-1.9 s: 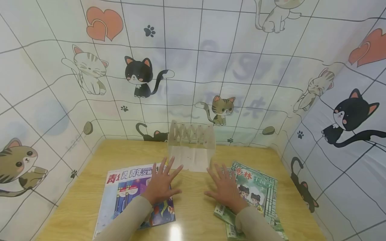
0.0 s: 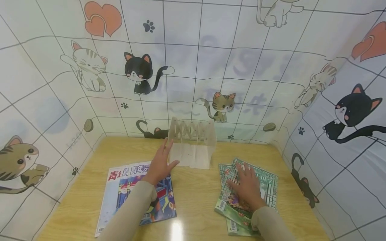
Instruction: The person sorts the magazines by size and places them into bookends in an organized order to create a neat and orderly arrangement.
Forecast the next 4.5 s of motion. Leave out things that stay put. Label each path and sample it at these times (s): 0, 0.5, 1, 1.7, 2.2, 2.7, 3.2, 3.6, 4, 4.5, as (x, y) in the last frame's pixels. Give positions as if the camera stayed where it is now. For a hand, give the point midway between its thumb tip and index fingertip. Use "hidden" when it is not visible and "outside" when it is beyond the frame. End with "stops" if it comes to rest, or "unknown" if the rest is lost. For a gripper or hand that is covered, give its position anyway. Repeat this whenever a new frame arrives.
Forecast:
left hand: (178, 151) (178, 149) (179, 146) (177, 140) (175, 138) stops
right hand: (235, 172) (244, 177) (251, 179) (262, 182) (269, 186) (270, 184) (272, 184) (272, 185) (274, 183) (274, 179)

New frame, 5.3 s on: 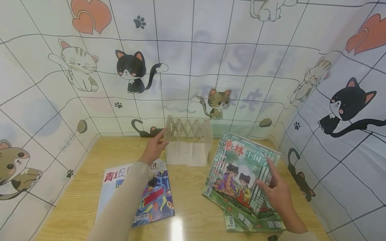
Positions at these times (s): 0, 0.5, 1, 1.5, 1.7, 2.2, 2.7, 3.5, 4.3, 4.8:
green illustrated magazine: (242, 177) (240, 172) (234, 166) (229, 161) (227, 158) (222, 154) (217, 151) (211, 146) (206, 145) (205, 144)
right hand: (264, 169) (260, 168) (254, 163) (247, 160) (245, 159) (239, 155) (232, 154) (224, 150) (213, 158) (212, 159)

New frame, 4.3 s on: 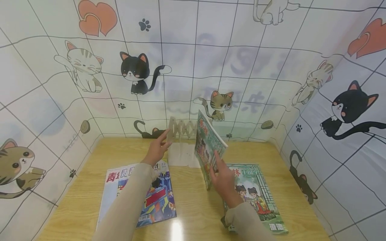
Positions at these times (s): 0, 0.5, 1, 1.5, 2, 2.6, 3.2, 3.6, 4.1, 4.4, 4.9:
green illustrated magazine: (209, 147) (207, 145) (205, 143) (203, 142) (202, 140) (201, 140) (200, 139) (200, 140) (200, 140) (196, 142) (196, 142)
right hand: (216, 159) (215, 160) (209, 157) (204, 156) (202, 155) (201, 153) (200, 154) (200, 156) (202, 159) (206, 162) (212, 166)

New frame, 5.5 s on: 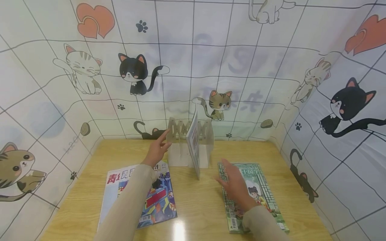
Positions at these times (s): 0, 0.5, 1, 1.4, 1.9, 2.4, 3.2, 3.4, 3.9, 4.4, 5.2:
right hand: (222, 169) (230, 173) (235, 177) (239, 180) (246, 180) (252, 181) (261, 183) (262, 183) (265, 181) (270, 181) (271, 185)

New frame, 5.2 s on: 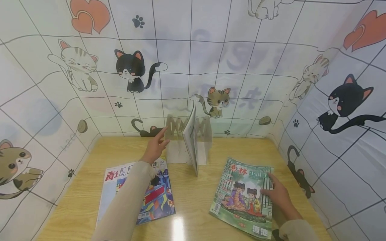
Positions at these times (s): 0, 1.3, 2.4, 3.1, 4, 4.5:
green illustrated magazine: (244, 195) (243, 192) (239, 174) (236, 166) (229, 158) (225, 156)
right hand: (268, 181) (268, 177) (262, 167) (257, 166) (246, 160) (242, 159)

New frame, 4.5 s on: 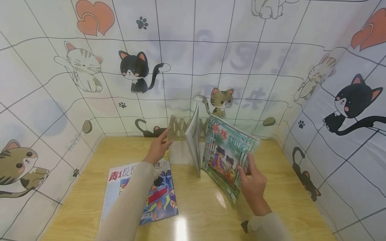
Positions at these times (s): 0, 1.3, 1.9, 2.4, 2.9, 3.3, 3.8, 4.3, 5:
green illustrated magazine: (229, 157) (221, 150) (222, 155) (218, 150) (214, 145) (209, 142) (208, 140) (206, 139) (201, 138)
right hand: (246, 160) (239, 156) (237, 169) (231, 167) (222, 158) (216, 154) (214, 150) (211, 150) (205, 154)

